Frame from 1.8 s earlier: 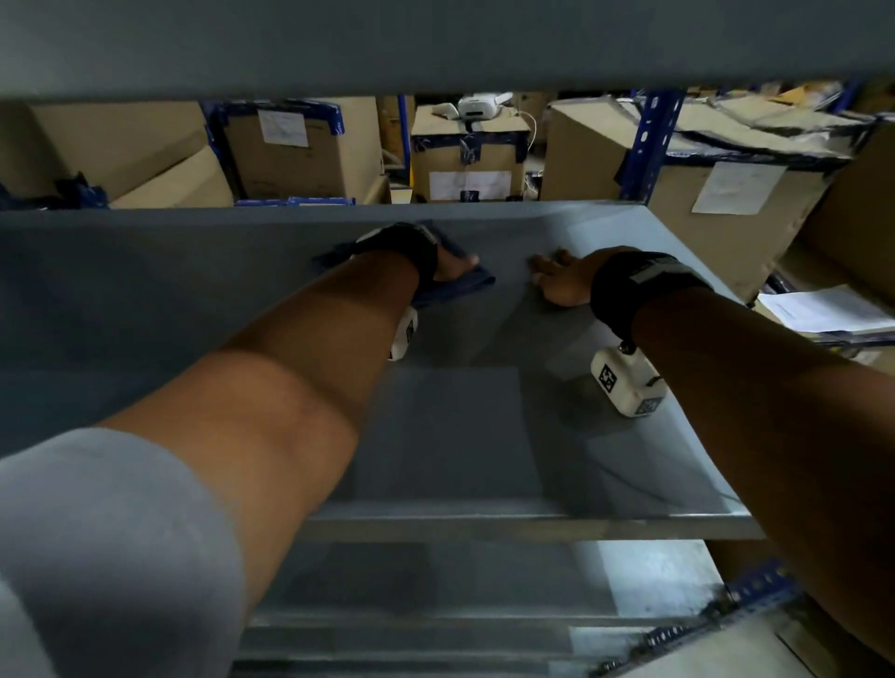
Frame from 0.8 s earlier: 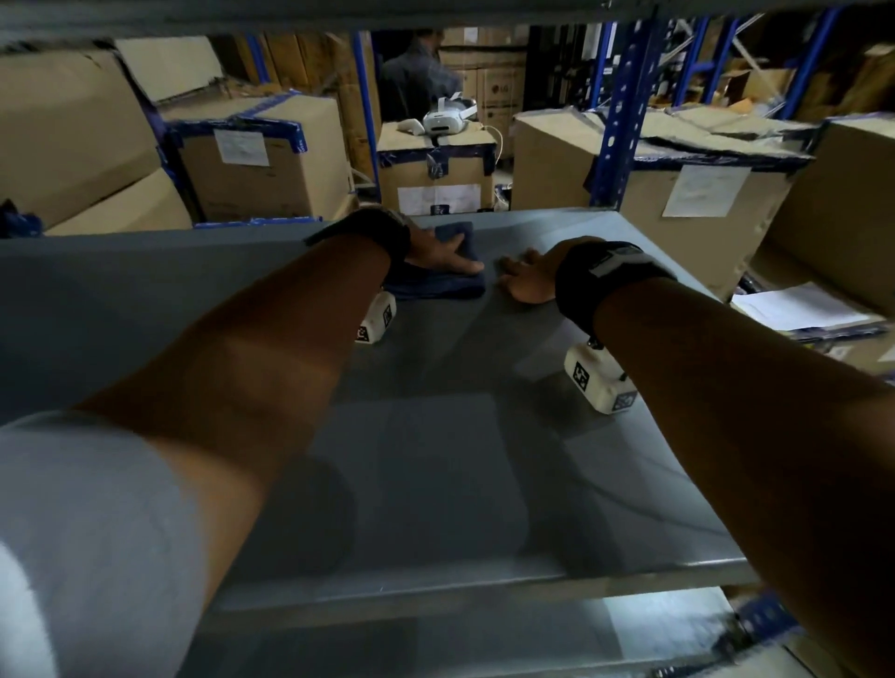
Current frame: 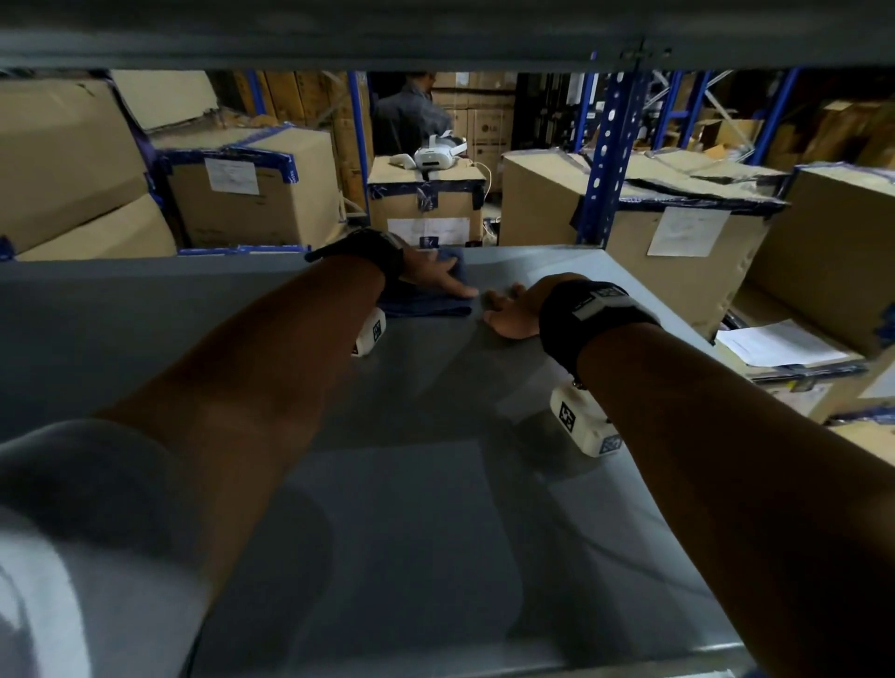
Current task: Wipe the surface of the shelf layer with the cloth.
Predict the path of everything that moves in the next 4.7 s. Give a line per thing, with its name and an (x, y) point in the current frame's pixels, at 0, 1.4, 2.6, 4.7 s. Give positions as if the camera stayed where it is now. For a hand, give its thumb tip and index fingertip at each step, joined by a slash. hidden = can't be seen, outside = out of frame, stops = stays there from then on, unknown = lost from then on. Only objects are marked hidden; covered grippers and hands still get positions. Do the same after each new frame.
dark blue cloth: (420, 285) (397, 269) (314, 295) (352, 266)
left hand: (462, 286)/(450, 279) (448, 270)/(418, 259) (368, 294)/(337, 282) (387, 266)/(361, 252)
right hand: (476, 314)/(496, 303) (475, 318)/(494, 289) (386, 332)/(410, 302) (378, 331)/(411, 291)

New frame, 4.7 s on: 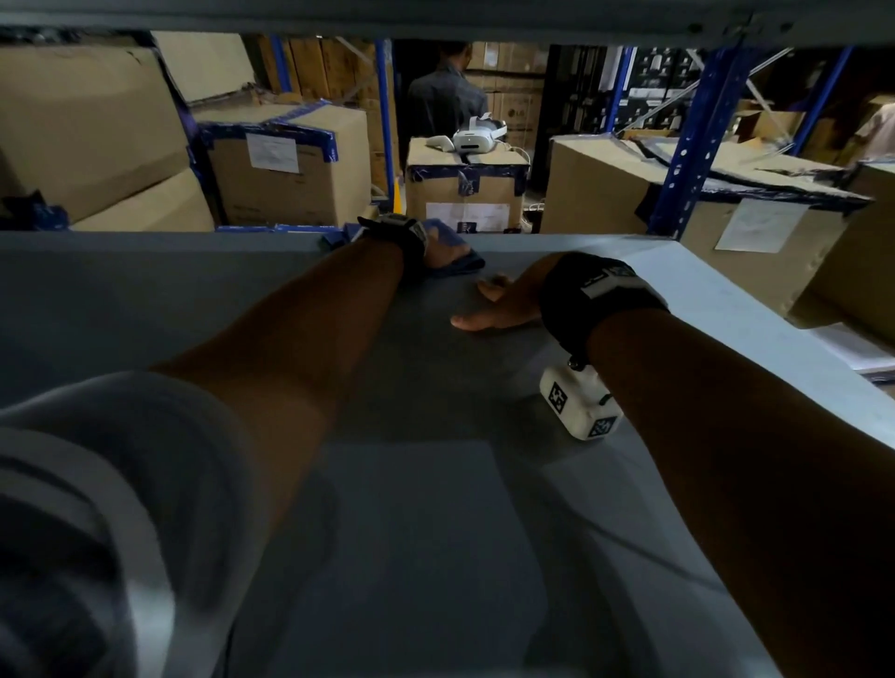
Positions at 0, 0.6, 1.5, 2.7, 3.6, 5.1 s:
dark blue cloth: (422, 249) (382, 255) (410, 251) (312, 303) (340, 318) (403, 333)
left hand: (461, 250)/(430, 234) (435, 246)/(403, 244) (437, 252)/(422, 237) (401, 298)/(371, 288) (390, 319)/(355, 303) (454, 340)/(433, 300)
right hand: (458, 317)/(485, 277) (460, 319)/(485, 277) (459, 316)/(486, 274) (502, 384)/(533, 314) stops

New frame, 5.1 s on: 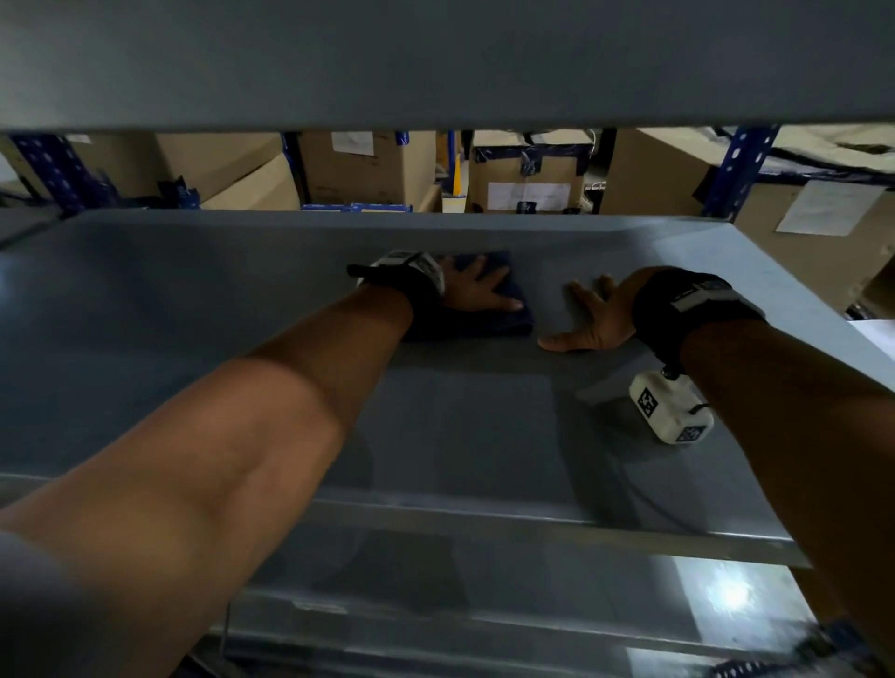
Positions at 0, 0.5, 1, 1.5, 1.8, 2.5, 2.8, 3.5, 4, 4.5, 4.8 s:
dark blue cloth: (468, 296) (496, 297) (510, 299) (482, 281) (492, 286) (416, 365) (398, 333) (412, 346) (427, 329) (473, 340) (479, 361)
left hand: (510, 303)/(494, 270) (551, 302)/(508, 265) (552, 313)/(531, 270) (525, 278)/(492, 258) (539, 294)/(512, 266) (481, 372)/(438, 324) (464, 345)/(415, 310) (484, 361)/(435, 307) (525, 345)/(481, 330) (533, 361)/(499, 327) (547, 385)/(512, 320)
right hand: (545, 339)/(583, 283) (550, 344)/(583, 284) (550, 335)/(580, 281) (548, 339)/(582, 279) (548, 338)/(582, 281) (543, 388)/(587, 326) (544, 401)/(584, 326) (539, 399)/(582, 323) (542, 403)/(581, 324) (542, 427)/(580, 321) (545, 435)/(579, 326)

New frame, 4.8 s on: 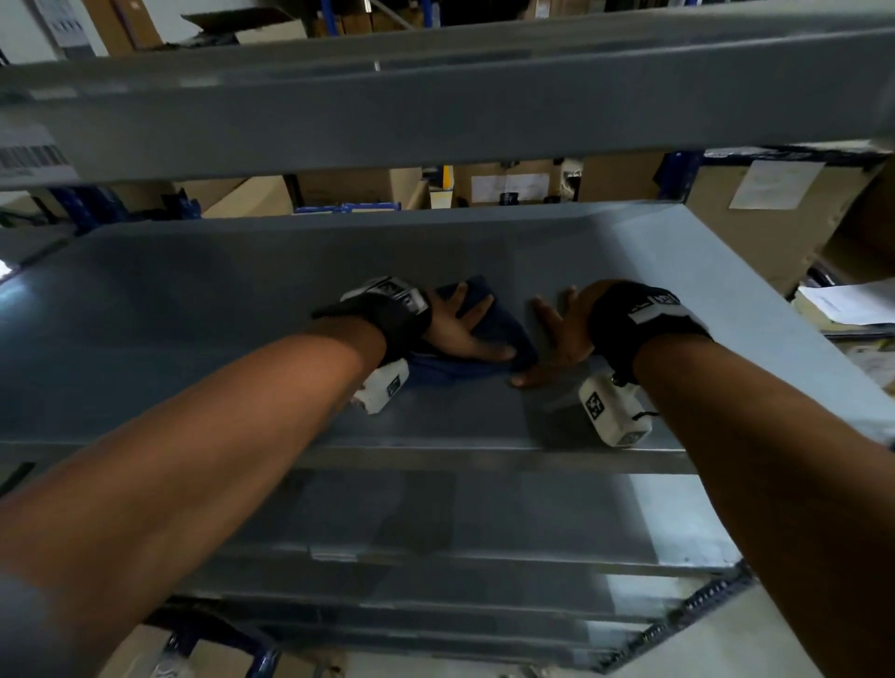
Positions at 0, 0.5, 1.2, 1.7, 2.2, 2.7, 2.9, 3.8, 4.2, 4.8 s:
dark blue cloth: (454, 335) (468, 301) (460, 344) (470, 310) (466, 307) (425, 331) (412, 322) (345, 397) (450, 430) (459, 403)
left hand: (509, 350)/(483, 300) (519, 333)/(505, 280) (533, 364)/(493, 324) (517, 315)/(505, 283) (509, 313)/(499, 288) (483, 332)/(470, 307) (472, 318)/(454, 294) (414, 402)/(410, 371) (519, 369)/(481, 343) (558, 408)/(530, 366)
right hand: (505, 388)/(538, 301) (518, 391)/(532, 300) (557, 409)/(566, 307) (561, 403)/(563, 305) (558, 405)/(558, 304) (554, 404)/(558, 304) (547, 403)/(559, 307) (510, 440)/(532, 338) (600, 471)/(594, 358) (612, 399)/(601, 352)

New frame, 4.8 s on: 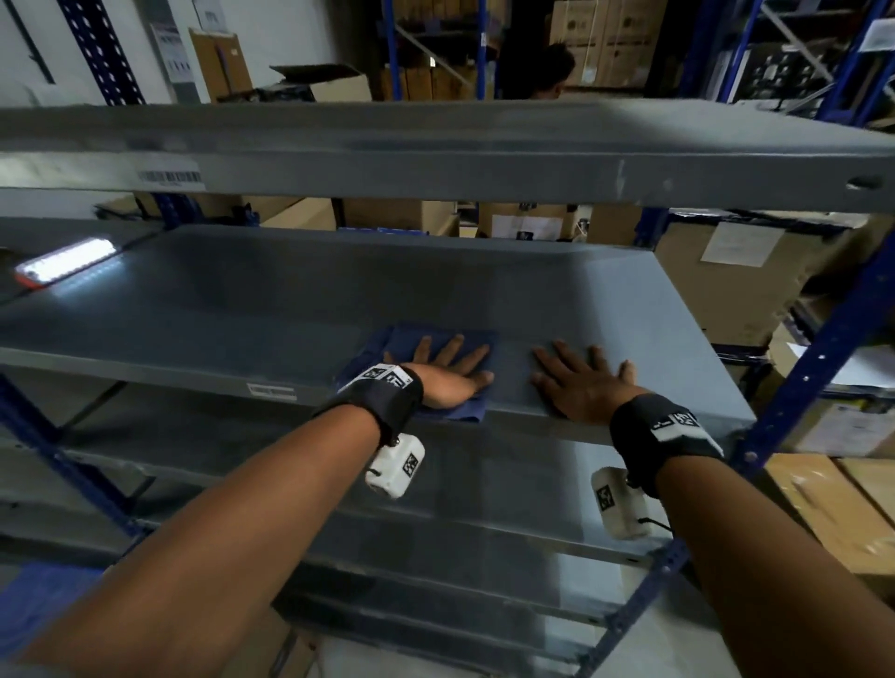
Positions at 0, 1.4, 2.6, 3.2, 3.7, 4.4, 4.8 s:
dark blue cloth: (421, 370) (317, 361) (277, 337) (303, 361) (355, 343) (387, 335) (409, 301)
left hand: (489, 379)/(481, 353) (375, 374)/(384, 344) (333, 347)/(338, 323) (363, 375)/(375, 345) (395, 350)/(402, 329) (432, 351)/(441, 337) (447, 311)/(448, 291)
right hand: (534, 381)/(536, 350) (434, 364)/(443, 338) (423, 345)/(433, 326) (420, 343)/(432, 324) (428, 355)/(456, 308) (427, 359)/(461, 311) (423, 357)/(449, 306)

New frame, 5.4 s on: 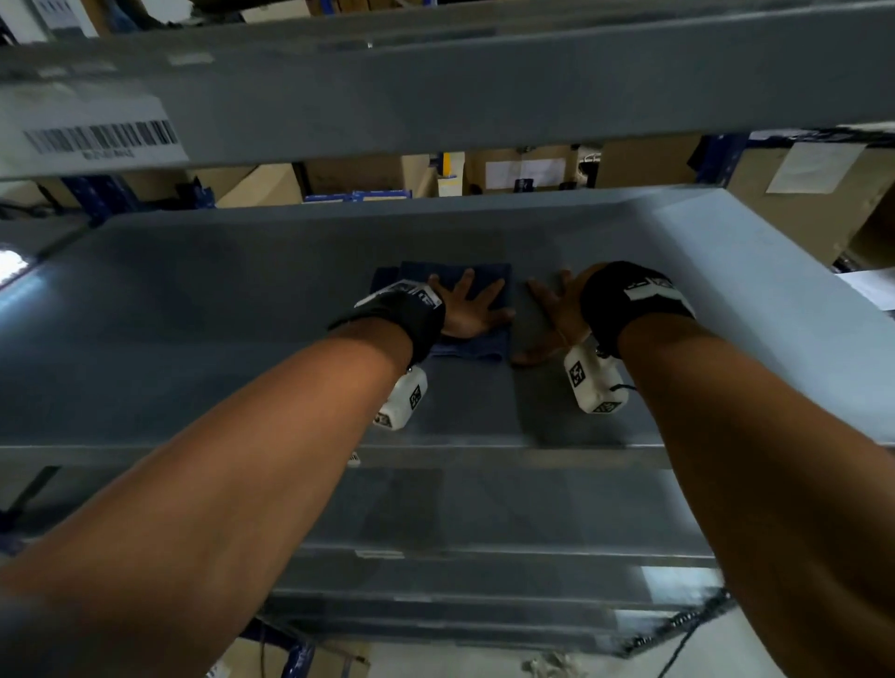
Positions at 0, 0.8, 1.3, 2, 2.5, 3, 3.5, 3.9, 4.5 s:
dark blue cloth: (443, 310) (417, 294) (380, 324) (351, 313) (361, 346) (445, 267) (455, 296) (460, 236) (421, 273)
left hand: (506, 316)/(497, 288) (469, 291)/(452, 261) (443, 326)/(429, 299) (419, 313)/(402, 291) (425, 345)/(414, 316) (487, 277)/(482, 252) (502, 312)/(509, 283) (502, 240)/(500, 243) (478, 285)/(475, 263)
right hand: (515, 345)/(539, 281) (485, 350)/(518, 276) (483, 349)/(514, 298) (497, 336)/(530, 266) (489, 341)/(530, 268) (485, 345)/(517, 274) (486, 347)/(516, 282) (494, 339)/(529, 264) (498, 339)/(528, 266)

